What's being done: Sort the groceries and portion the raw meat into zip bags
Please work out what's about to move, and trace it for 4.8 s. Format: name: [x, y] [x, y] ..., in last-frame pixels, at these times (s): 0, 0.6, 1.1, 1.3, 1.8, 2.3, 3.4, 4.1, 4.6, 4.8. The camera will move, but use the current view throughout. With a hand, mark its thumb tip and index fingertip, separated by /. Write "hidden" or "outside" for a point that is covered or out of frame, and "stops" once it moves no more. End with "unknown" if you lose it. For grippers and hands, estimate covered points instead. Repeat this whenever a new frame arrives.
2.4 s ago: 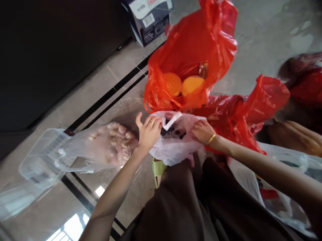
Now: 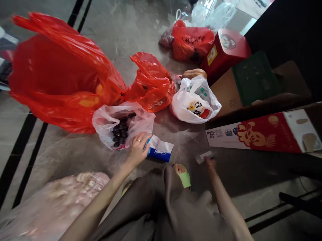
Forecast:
clear zip bag: [204, 157] [150, 142] [130, 155] [117, 168] [109, 166] [122, 156] [114, 158] stops
left hand: [149, 143]/[152, 136] [140, 148]/[143, 147] [126, 174]/[123, 178] [116, 175]/[110, 181] [82, 179]/[81, 193] [97, 172]/[98, 183] [111, 161]/[116, 162] [122, 158]/[124, 161] stops
right hand: [203, 152]/[204, 155] [153, 141]/[158, 134] [112, 171]/[124, 170] [103, 172]/[117, 168] [117, 151]/[126, 145] [138, 140]/[143, 139] [117, 161]/[119, 154] [125, 160]/[117, 149] [126, 158]/[118, 149] [128, 160]/[114, 150]

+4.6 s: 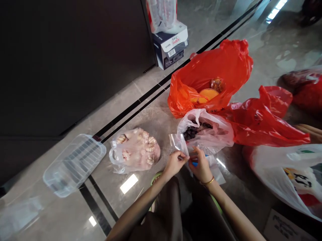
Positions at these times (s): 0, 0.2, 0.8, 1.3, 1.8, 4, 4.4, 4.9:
clear zip bag: [181, 149] [180, 147] [219, 167] [241, 178] [242, 185] stops
smaller red plastic bag of groceries: [262, 121] [262, 121] [262, 121] [262, 121] [263, 121] [254, 127] [253, 129] [244, 129]
left hand: [189, 157]/[187, 159] [188, 156]/[186, 159] [190, 156]/[190, 158] [203, 162]/[203, 163] [259, 149]/[267, 141] [256, 119]/[254, 115] [260, 125]/[259, 124] unknown
right hand: [190, 160]/[192, 148] [190, 162]/[190, 147] [243, 180]/[258, 172] [249, 193]/[252, 181] [307, 110]/outside [273, 129]/[270, 113] [288, 118]/[269, 123] [258, 121]/[250, 122]

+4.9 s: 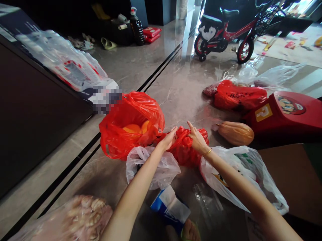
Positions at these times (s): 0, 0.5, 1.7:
right hand: [188, 137]/[184, 139] [211, 156]/[206, 152] [190, 145]/[187, 137]

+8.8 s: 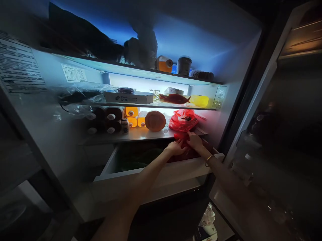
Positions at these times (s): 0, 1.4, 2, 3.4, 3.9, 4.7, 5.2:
left hand: [189, 148]/[184, 140] [188, 151]/[182, 139] [194, 158]/[190, 143] [194, 163]/[187, 149] [192, 163]/[187, 148] [181, 164]/[169, 158] [178, 167]/[168, 167]

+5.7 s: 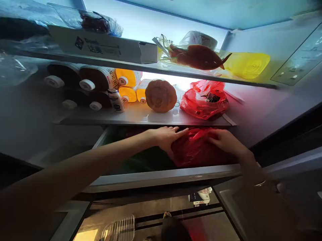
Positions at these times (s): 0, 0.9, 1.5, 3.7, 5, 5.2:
smaller red plastic bag of groceries: [200, 148] [212, 142] [206, 148] [205, 146] [205, 138] [206, 137]
white fridge drawer: [166, 177] [166, 177] [166, 177] [166, 177] [164, 160] [165, 158]
left hand: [175, 157]/[187, 129] [193, 156]/[192, 135] [194, 162]/[203, 135] [208, 157]/[212, 141] [195, 161]/[201, 133] [193, 159]/[199, 132]
right hand: [206, 137]/[203, 134] [220, 121]/[219, 118] [204, 139]/[204, 134] [215, 140]/[212, 135] [195, 154]/[205, 134] [194, 153]/[203, 133]

